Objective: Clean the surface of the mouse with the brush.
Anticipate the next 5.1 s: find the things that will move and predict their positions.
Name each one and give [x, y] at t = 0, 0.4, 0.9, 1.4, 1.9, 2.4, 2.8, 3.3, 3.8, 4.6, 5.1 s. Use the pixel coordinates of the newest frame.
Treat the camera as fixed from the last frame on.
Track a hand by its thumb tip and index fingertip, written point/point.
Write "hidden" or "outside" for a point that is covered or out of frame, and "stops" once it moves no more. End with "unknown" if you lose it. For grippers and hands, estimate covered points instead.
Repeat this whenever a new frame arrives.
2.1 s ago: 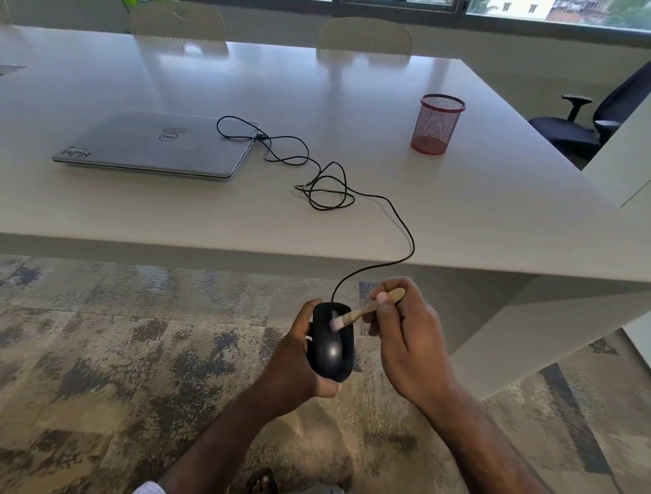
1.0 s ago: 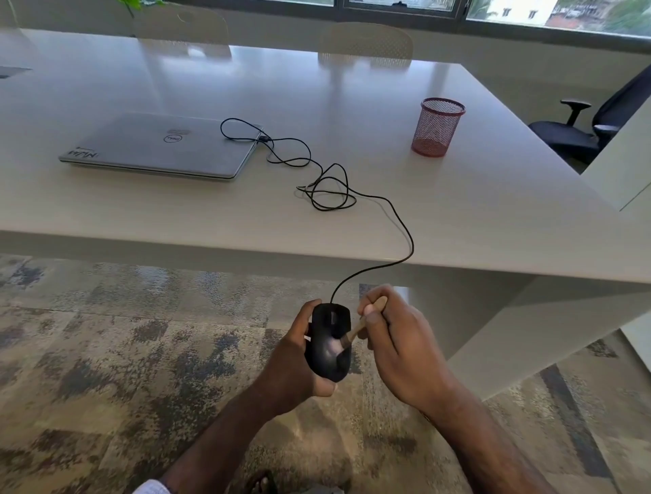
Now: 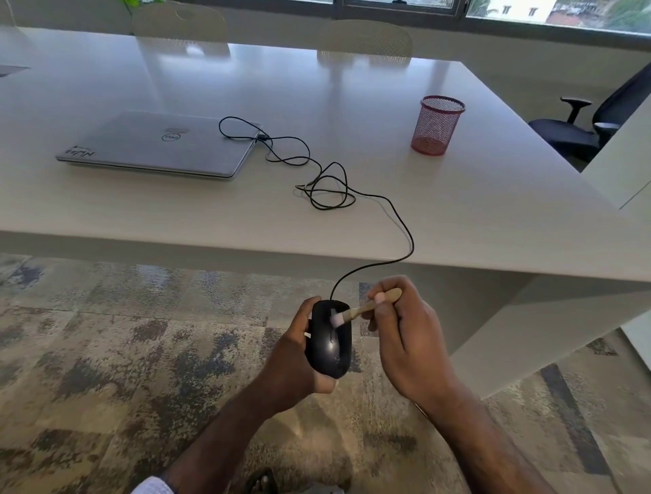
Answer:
black wired mouse: [330, 339] [329, 338] [329, 338] [329, 338] [325, 339] [325, 336] [325, 339] [327, 340] [326, 341] [323, 327] [324, 324]
small wooden-handled brush: [366, 308] [362, 311] [362, 309] [362, 318] [358, 325] [353, 326] [351, 324] [354, 328] [351, 331] [363, 311] [368, 309]
left hand: [337, 389]/[330, 300] [337, 385]/[331, 298] [337, 385]/[329, 298] [336, 387]/[330, 302] [331, 387]/[327, 302] [334, 382]/[328, 300] [333, 384]/[330, 302] [334, 385]/[326, 301] [334, 386]/[326, 301] [332, 374]/[320, 295] [336, 375]/[314, 282]
right hand: [377, 292]/[368, 300] [369, 294]/[362, 304] [370, 293]/[362, 301] [370, 300]/[362, 310] [367, 304]/[361, 316] [360, 304]/[354, 315] [357, 304]/[351, 314] [362, 307]/[355, 317] [358, 306]/[352, 318] [371, 306]/[367, 310] [383, 303]/[375, 309]

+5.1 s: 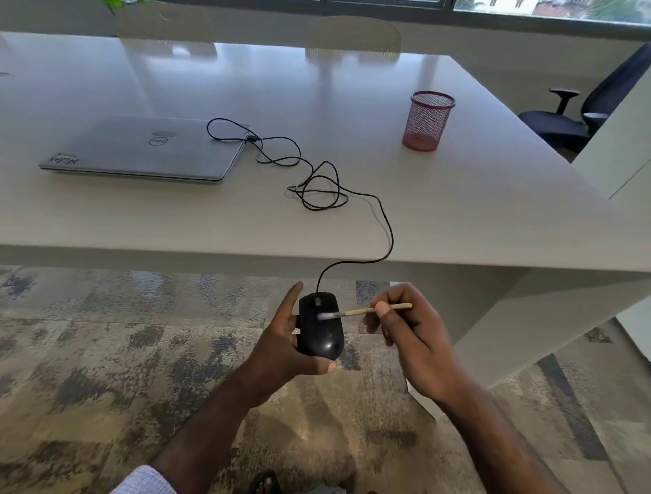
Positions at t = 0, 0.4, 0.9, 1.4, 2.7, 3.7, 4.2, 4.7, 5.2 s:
black wired mouse: [320, 327] [323, 333] [323, 327] [321, 324] [320, 326] [323, 326] [321, 327] [323, 331] [325, 340]
small wooden-handled brush: [364, 311] [362, 321] [365, 333] [370, 331] [375, 318] [366, 345] [379, 330] [396, 310] [365, 326]
left hand: [334, 378]/[309, 285] [315, 330]/[318, 300] [309, 318]/[307, 298] [308, 317]/[309, 305] [305, 319]/[309, 303] [308, 317]/[309, 304] [309, 319]/[311, 306] [308, 324]/[306, 298] [310, 325]/[309, 315]
right hand: [378, 304]/[371, 311] [376, 312]/[369, 322] [375, 321]/[371, 332] [380, 317]/[376, 329] [388, 308]/[381, 319] [376, 331]/[372, 340] [397, 319]/[391, 331] [413, 302]/[398, 302] [364, 317]/[351, 314]

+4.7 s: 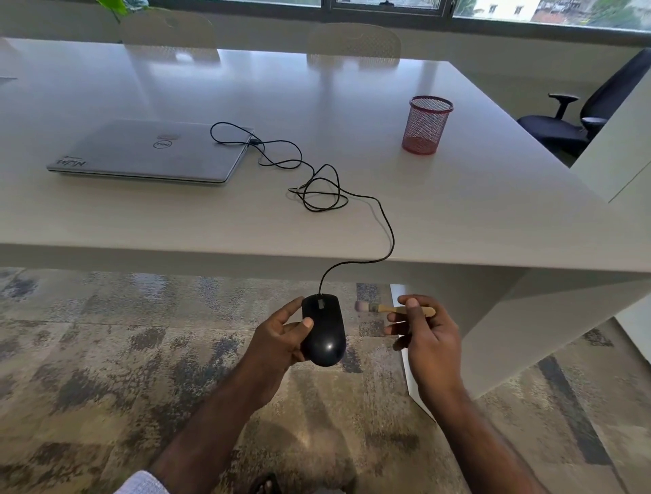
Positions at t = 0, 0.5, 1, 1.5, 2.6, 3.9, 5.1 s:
black wired mouse: [323, 330] [326, 339] [326, 333] [314, 327] [319, 336] [324, 313] [361, 210]
small wooden-handled brush: [395, 309] [364, 325] [365, 325] [364, 319] [365, 286] [399, 294] [401, 192]
left hand: [309, 323]/[306, 298] [311, 324]/[309, 314] [352, 367]/[330, 317] [330, 356]/[309, 312] [318, 369]/[306, 320] [335, 348]/[307, 299] [372, 238]/[346, 195]
right hand: [412, 301]/[397, 301] [364, 317]/[351, 313] [367, 319]/[355, 314] [374, 314]/[360, 310] [373, 264]/[365, 283] [410, 271]/[394, 288] [408, 191]/[393, 191]

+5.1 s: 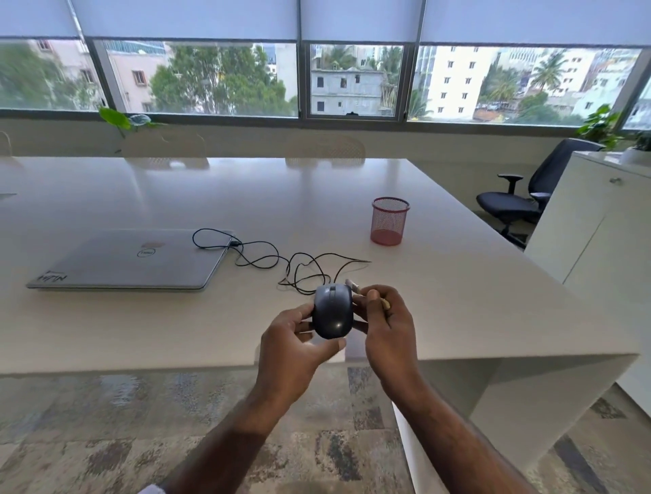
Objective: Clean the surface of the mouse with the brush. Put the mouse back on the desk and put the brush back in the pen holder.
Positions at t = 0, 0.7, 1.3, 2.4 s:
black wired mouse: [333, 311] [331, 291] stops
small wooden-handled brush: [367, 294] [355, 275] [385, 245] [388, 219]
left hand: [344, 341]/[318, 299] [339, 313]/[322, 288] [298, 292]/[272, 265] [299, 294]/[278, 262]
right hand: [373, 293]/[359, 294] [355, 272]/[347, 275] [390, 238]/[380, 249] [390, 190]/[397, 190]

